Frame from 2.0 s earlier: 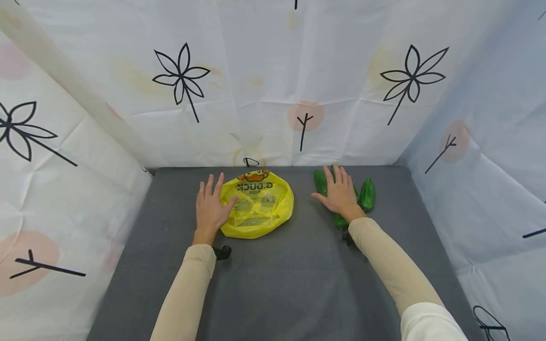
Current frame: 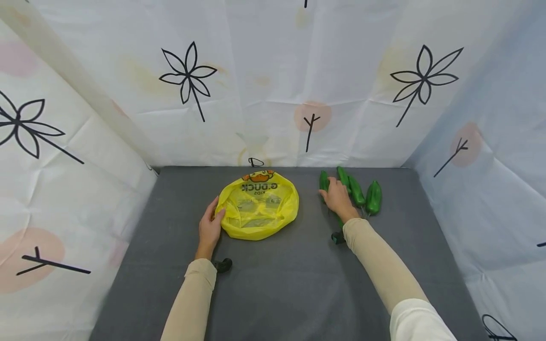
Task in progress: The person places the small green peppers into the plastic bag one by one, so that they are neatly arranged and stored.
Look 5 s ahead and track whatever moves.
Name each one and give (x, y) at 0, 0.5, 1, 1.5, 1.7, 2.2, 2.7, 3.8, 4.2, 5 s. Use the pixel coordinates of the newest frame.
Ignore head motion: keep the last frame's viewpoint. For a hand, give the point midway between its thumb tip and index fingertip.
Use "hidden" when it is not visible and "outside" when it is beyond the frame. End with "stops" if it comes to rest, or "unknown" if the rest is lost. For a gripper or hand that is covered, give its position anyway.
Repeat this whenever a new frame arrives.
small green pepper: (324, 183) (324, 182) (321, 179) (314, 175) (310, 174) (300, 173) (289, 174) (265, 185) (259, 190) (248, 198)
right hand: (323, 184) (323, 182) (321, 177) (313, 171) (309, 169) (299, 167) (287, 168) (263, 180) (256, 186) (246, 194)

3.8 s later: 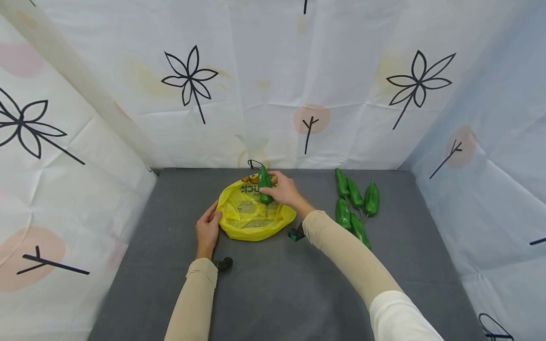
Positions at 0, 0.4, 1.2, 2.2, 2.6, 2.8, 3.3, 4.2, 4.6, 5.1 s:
small green pepper: (265, 186) (259, 191) (248, 199) (243, 205) stops
right hand: (262, 181) (256, 187) (245, 195) (245, 201) (246, 199) (248, 195) (247, 190) (253, 187) (262, 184) unknown

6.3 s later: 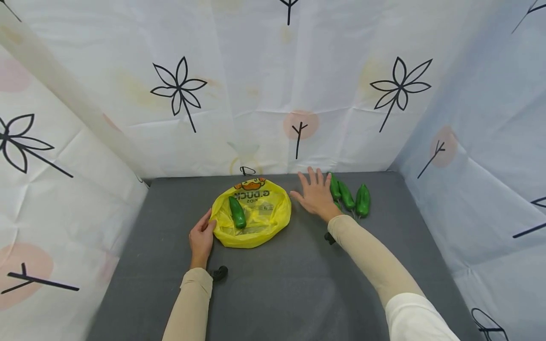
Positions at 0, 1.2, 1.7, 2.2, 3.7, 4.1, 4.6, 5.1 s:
slender green pepper: (334, 188) (334, 188) (334, 188) (328, 183) (329, 176) (326, 175) (320, 175) (312, 175)
right hand: (294, 182) (320, 183) (326, 179) (327, 178) (329, 169) (327, 168) (321, 167) (313, 167)

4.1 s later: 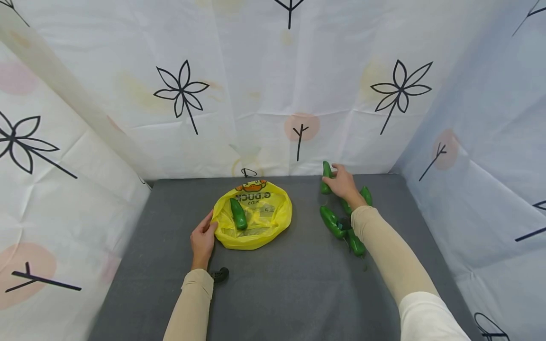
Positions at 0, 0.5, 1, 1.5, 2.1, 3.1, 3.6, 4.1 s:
slender green pepper: (327, 177) (320, 176) (313, 177) (303, 177) (289, 178) (267, 189) (260, 195) (252, 204)
right hand: (328, 170) (322, 169) (314, 169) (303, 169) (288, 170) (265, 181) (258, 189) (250, 198)

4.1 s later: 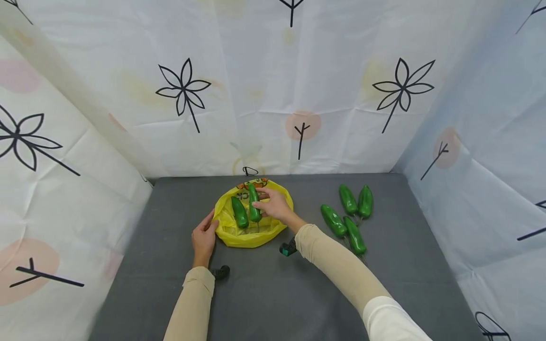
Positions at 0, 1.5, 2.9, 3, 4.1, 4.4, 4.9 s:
right hand: (252, 196) (248, 202) (246, 202) (248, 202) (270, 201) (276, 203) (290, 207)

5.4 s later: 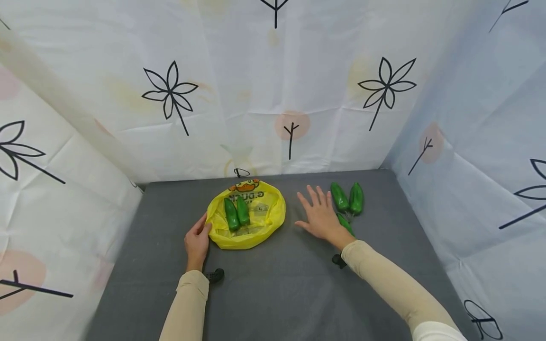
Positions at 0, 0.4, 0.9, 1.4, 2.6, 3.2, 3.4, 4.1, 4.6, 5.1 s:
plump green pepper: (325, 218) (325, 218) (325, 218) (323, 214) (318, 208) (311, 198) (307, 197) (294, 188) (285, 185) (274, 182)
right hand: (295, 209) (307, 211) (317, 210) (320, 210) (315, 202) (308, 191) (304, 189) (292, 181) (282, 178) (273, 175)

